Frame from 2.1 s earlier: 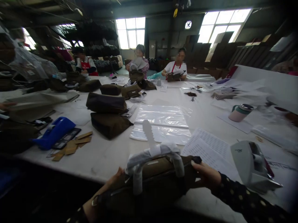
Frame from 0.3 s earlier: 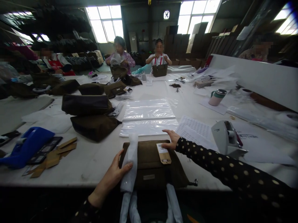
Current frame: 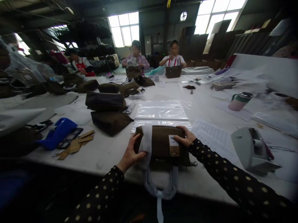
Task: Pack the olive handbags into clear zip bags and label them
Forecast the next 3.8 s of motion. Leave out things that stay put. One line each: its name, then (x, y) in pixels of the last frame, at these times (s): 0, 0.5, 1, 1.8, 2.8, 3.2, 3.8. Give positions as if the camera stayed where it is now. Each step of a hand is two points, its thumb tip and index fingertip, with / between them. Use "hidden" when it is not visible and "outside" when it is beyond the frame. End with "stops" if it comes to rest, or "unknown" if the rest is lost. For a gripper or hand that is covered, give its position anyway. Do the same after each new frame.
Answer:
olive handbag with wrapped handles: (161, 147) (160, 154) (159, 150) (159, 159) (159, 143) stops
sheet of sticker labels: (212, 146) (212, 146) (212, 146) (212, 146) (206, 136) (212, 139) (212, 139)
left hand: (145, 154)/(139, 137) (156, 154)/(160, 140) (160, 149)/(160, 136) (156, 144)/(155, 132) (151, 122)/(150, 122) (150, 125)/(148, 126) (150, 121)/(151, 118)
right hand: (174, 139)/(176, 131) (174, 140)/(170, 132) (161, 148)/(159, 135) (163, 151)/(165, 137) (200, 135)/(198, 130) (166, 130)/(166, 127) (167, 119)/(169, 117)

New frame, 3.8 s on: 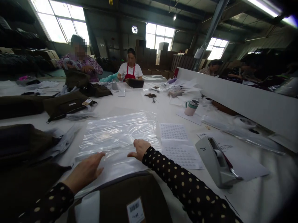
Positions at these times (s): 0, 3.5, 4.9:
olive handbag with wrapped handles: (122, 203) hidden outside
clear zip bag: (119, 161) outside outside
right hand: (132, 153)/(135, 146) (264, 170)/(221, 124) (210, 221)/(200, 215)

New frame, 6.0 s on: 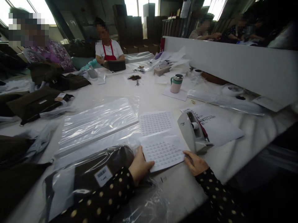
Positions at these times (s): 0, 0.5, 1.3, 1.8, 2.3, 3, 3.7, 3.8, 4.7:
olive handbag with wrapped handles: (88, 183) (88, 183) (88, 183) (88, 183) (88, 183) (88, 183) (88, 183) (88, 183) (82, 197)
clear zip bag: (95, 192) (95, 192) (95, 192) (95, 192) (95, 192) (95, 192) (95, 192) (95, 192) (84, 220)
small sticker label: hidden hidden hidden hidden hidden (174, 168) (154, 177) (144, 185) (22, 206)
right hand: (186, 157)/(183, 151) (183, 155)/(181, 149) (181, 154)/(181, 155) (184, 153)/(187, 143) unknown

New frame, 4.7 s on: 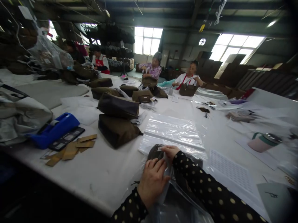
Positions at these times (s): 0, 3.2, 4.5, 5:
olive handbag with wrapped handles: (172, 170) (195, 210) (194, 216) (194, 219)
clear zip bag: (171, 186) (182, 177) (184, 179) (192, 187)
left hand: (168, 176)/(168, 163) (148, 152)/(147, 140) (126, 149)/(120, 156) (112, 161)/(123, 115)
right hand: (160, 147)/(162, 150) (233, 181)/(215, 169) (267, 194)/(256, 180) unknown

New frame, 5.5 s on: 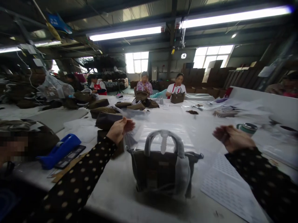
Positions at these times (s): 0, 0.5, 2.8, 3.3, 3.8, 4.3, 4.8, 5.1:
olive handbag with wrapped handles: (163, 170) (163, 149) (167, 160) (168, 159) (166, 159) (166, 160) (164, 157) (165, 162)
clear zip bag: (168, 155) (165, 159) (170, 173) (171, 176) (170, 178) (171, 184) (165, 178) (168, 180)
left hand: (127, 119)/(131, 123) (132, 161)/(134, 167) (167, 176)/(167, 164) (166, 176)/(166, 164) (162, 176)/(160, 163) (160, 177)/(158, 165) (158, 179)/(152, 165) (160, 178)/(160, 168)
right hand: (227, 128)/(226, 131) (218, 171)/(217, 175) unknown

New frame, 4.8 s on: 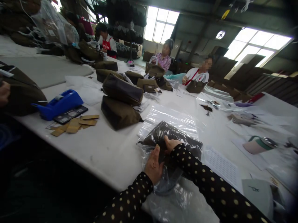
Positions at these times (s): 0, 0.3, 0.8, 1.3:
olive handbag with wrapped handles: (172, 144) (173, 149) (174, 148) (175, 161)
clear zip bag: (170, 164) (173, 166) (175, 174) (172, 172)
left hand: (161, 162)/(159, 148) (164, 162)/(165, 152) outside/(168, 217) (137, 191)/(140, 183)
right hand: (164, 152)/(163, 140) (197, 147)/(197, 137) (205, 194)/(200, 190) (191, 193)/(194, 185)

